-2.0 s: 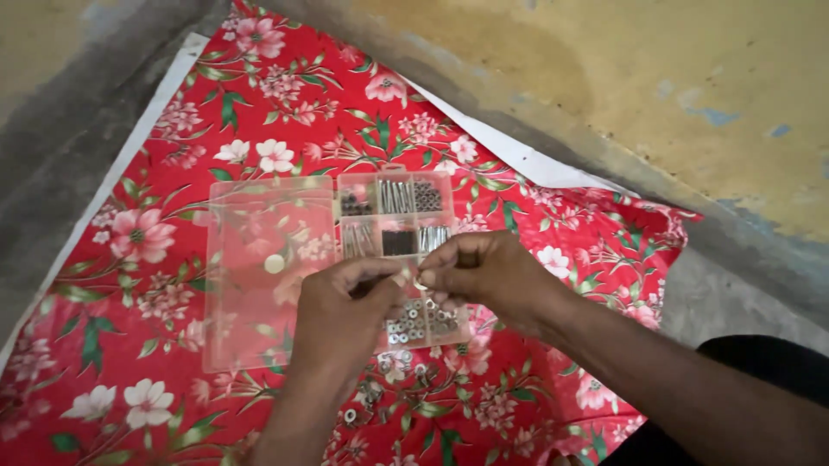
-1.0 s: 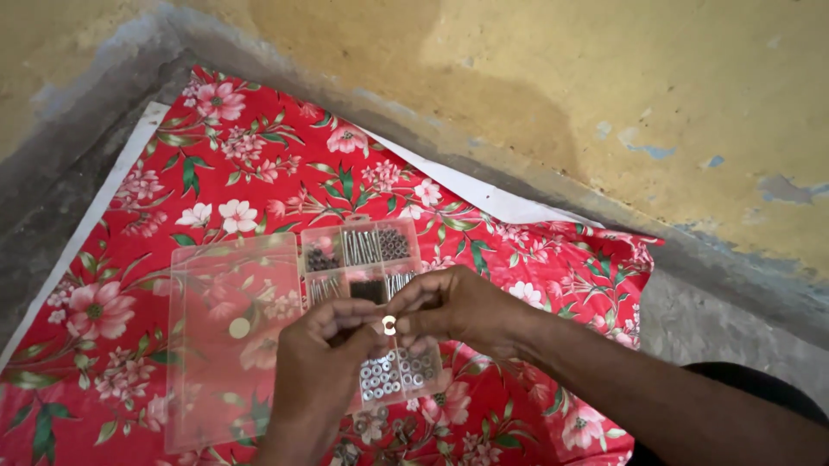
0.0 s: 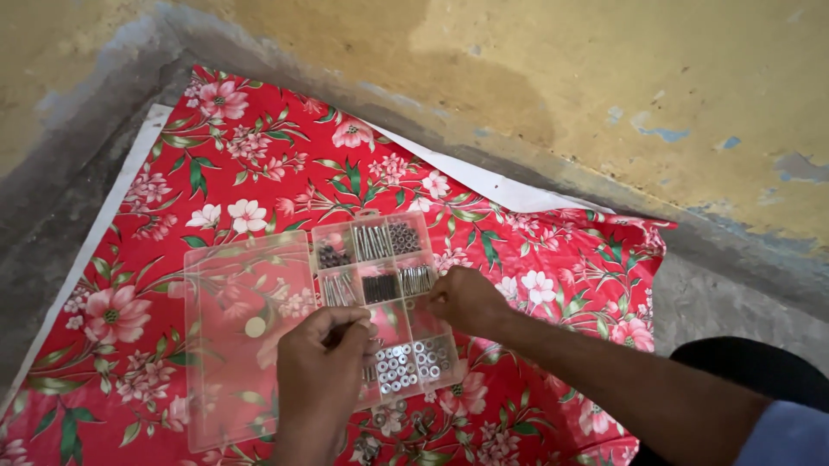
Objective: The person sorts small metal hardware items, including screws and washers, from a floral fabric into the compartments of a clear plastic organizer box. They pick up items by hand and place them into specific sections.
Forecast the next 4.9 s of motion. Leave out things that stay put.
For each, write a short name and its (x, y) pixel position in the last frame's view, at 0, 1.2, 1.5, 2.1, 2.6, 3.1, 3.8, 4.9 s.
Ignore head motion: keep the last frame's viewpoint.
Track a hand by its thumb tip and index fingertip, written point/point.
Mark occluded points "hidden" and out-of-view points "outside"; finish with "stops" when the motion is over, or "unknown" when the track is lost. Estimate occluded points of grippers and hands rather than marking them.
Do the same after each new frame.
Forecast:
left hand: (364, 324)/(370, 317) (381, 356)/(384, 359) (325, 360)/(318, 365) (340, 443)/(320, 460) outside outside outside outside
right hand: (436, 307)/(437, 304) outside outside (539, 443)/(540, 440) outside/(460, 458) outside outside outside

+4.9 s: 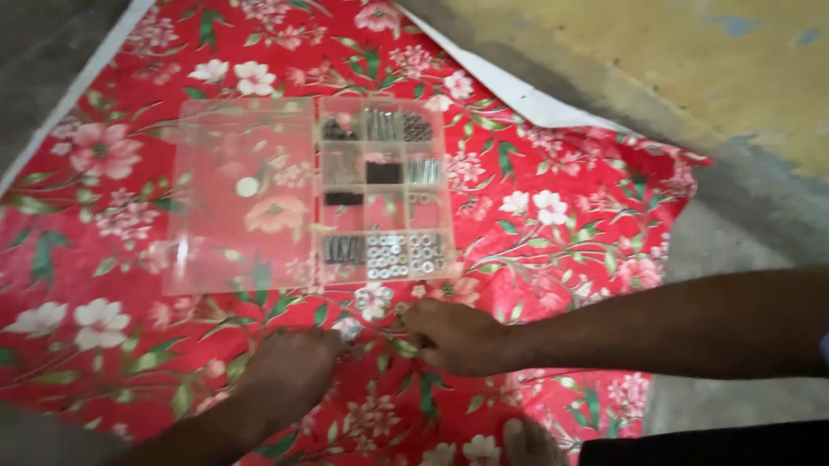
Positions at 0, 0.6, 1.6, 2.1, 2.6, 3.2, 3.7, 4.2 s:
small silver washer: hidden hidden (401, 292) (408, 301) (439, 192) (442, 177) (434, 183) (433, 182)
left hand: (327, 369)/(328, 351) (365, 310)/(366, 312) (369, 310)/(375, 317) (369, 305)/(371, 311) (370, 309)/(366, 323) stops
right hand: (425, 354)/(425, 342) (411, 313)/(413, 306) (412, 300)/(400, 298) (411, 298)/(406, 296) (445, 196)/(449, 194) (451, 186)/(447, 182) (472, 208)/(438, 190) (469, 210)/(429, 180)

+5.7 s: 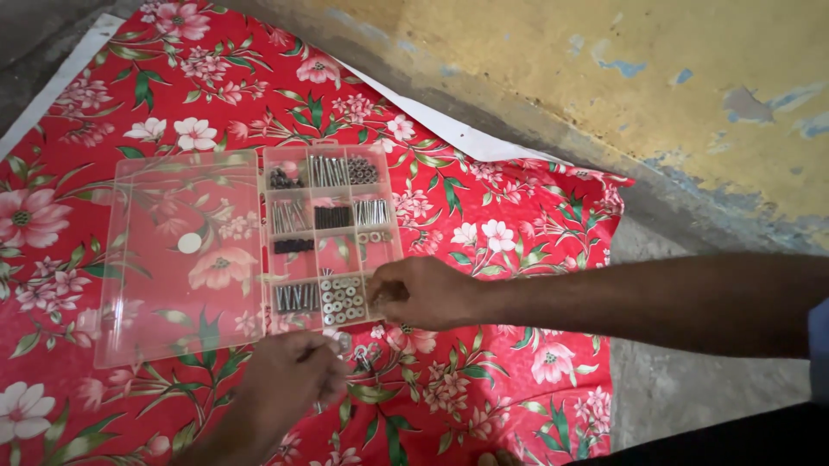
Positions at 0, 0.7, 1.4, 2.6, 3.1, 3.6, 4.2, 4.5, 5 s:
shiny flat metal washer: (338, 346) (367, 318) (361, 315) hidden hidden hidden hidden hidden hidden
left hand: (334, 346)/(340, 360) (358, 326)/(366, 333) (352, 317)/(360, 329) (347, 338)/(355, 346) (375, 399)/(368, 409) (384, 398)/(378, 403) (382, 390)/(373, 395) stops
right hand: (382, 313)/(372, 296) (384, 315)/(372, 306) (380, 317)/(364, 302) (392, 274)/(393, 268) (354, 254)/(373, 249) (357, 260)/(363, 255) (384, 259)/(366, 258) (391, 263)/(364, 258) (391, 257)/(360, 256)

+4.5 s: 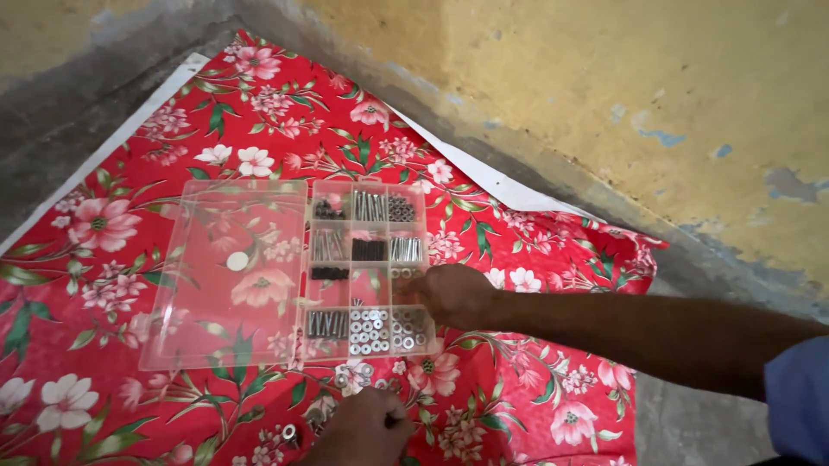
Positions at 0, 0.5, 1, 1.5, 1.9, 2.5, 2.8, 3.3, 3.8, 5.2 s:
left hand: (407, 424)/(398, 428) (409, 425)/(399, 430) (406, 425)/(394, 429) (348, 387)/(342, 392) (318, 304)/(303, 345) (301, 212)/(307, 230) (333, 161)/(339, 184) (339, 156)/(347, 176) (326, 141)/(331, 164) (328, 313)/(329, 317)
right hand: (429, 301)/(404, 293) (429, 295)/(400, 290) (432, 300)/(399, 287) (428, 306)/(412, 300) (365, 400)/(336, 398) (333, 396)/(326, 391) (289, 460)/(283, 443) outside/(277, 453) (275, 435)/(268, 419) (351, 408)/(329, 382)

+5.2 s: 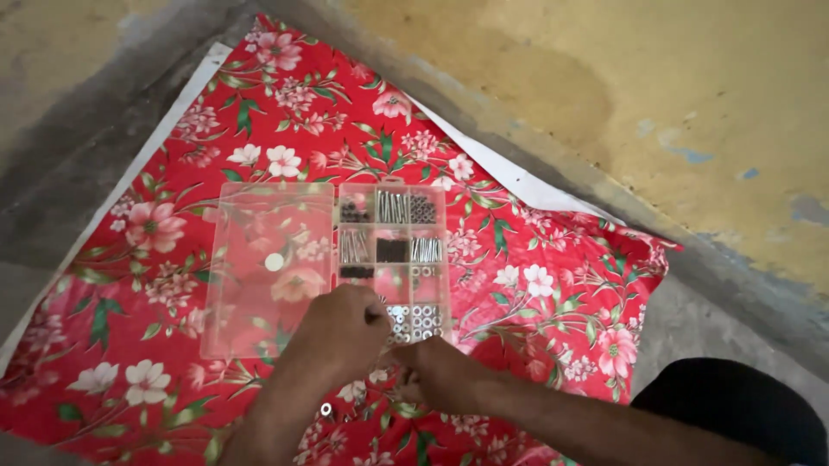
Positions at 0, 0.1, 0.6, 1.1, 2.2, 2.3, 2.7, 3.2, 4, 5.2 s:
shiny flat metal washer: hidden hidden hidden hidden (379, 286) (386, 282) (390, 278) (397, 267) (439, 301) (356, 382)
silver metal washer: hidden hidden hidden hidden (392, 299) (397, 284) (398, 275) (409, 264) (442, 298) (431, 344)
left hand: (384, 320)/(383, 321) (387, 323)/(385, 324) (399, 321)/(392, 321) (400, 326)/(394, 329) (373, 288)/(377, 283) (377, 285)/(381, 275) (388, 280)/(388, 271) (389, 272)/(391, 261) (434, 301)/(433, 292) (352, 385)/(356, 364)
right hand: (402, 395)/(381, 371) (400, 397)/(372, 369) (393, 392)/(388, 391) (399, 392)/(397, 388) (402, 306)/(393, 294) (409, 291)/(399, 277) (416, 268)/(404, 254) (423, 266)/(404, 252) (459, 299)/(444, 291) (438, 336)/(422, 327)

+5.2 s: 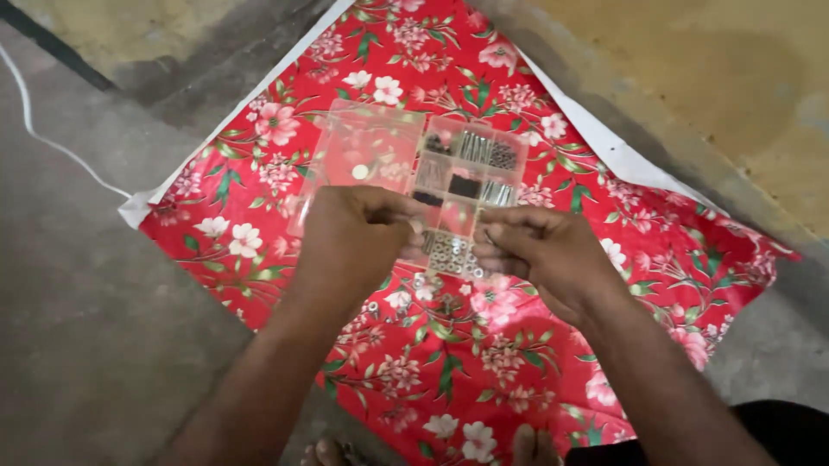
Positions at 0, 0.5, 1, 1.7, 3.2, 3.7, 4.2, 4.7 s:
shiny flat metal washer: (416, 228) (394, 237) (394, 237) hidden (397, 260) (398, 251) (398, 245) (401, 244)
silver metal washer: (488, 236) (468, 292) (467, 287) hidden (413, 267) (500, 218) hidden hidden
left hand: (412, 227)/(420, 215) (382, 235)/(396, 231) (385, 235)/(395, 237) (379, 228)/(388, 236) (391, 254)/(403, 247) (391, 244)/(395, 241) (392, 242)/(396, 237) (396, 243)/(400, 236)
right hand: (497, 228)/(485, 222) (469, 307)/(469, 308) (475, 303)/(472, 294) (449, 304)/(455, 299) (429, 269)/(424, 264) (507, 222)/(510, 217) (506, 231)/(507, 225) (520, 250)/(492, 232)

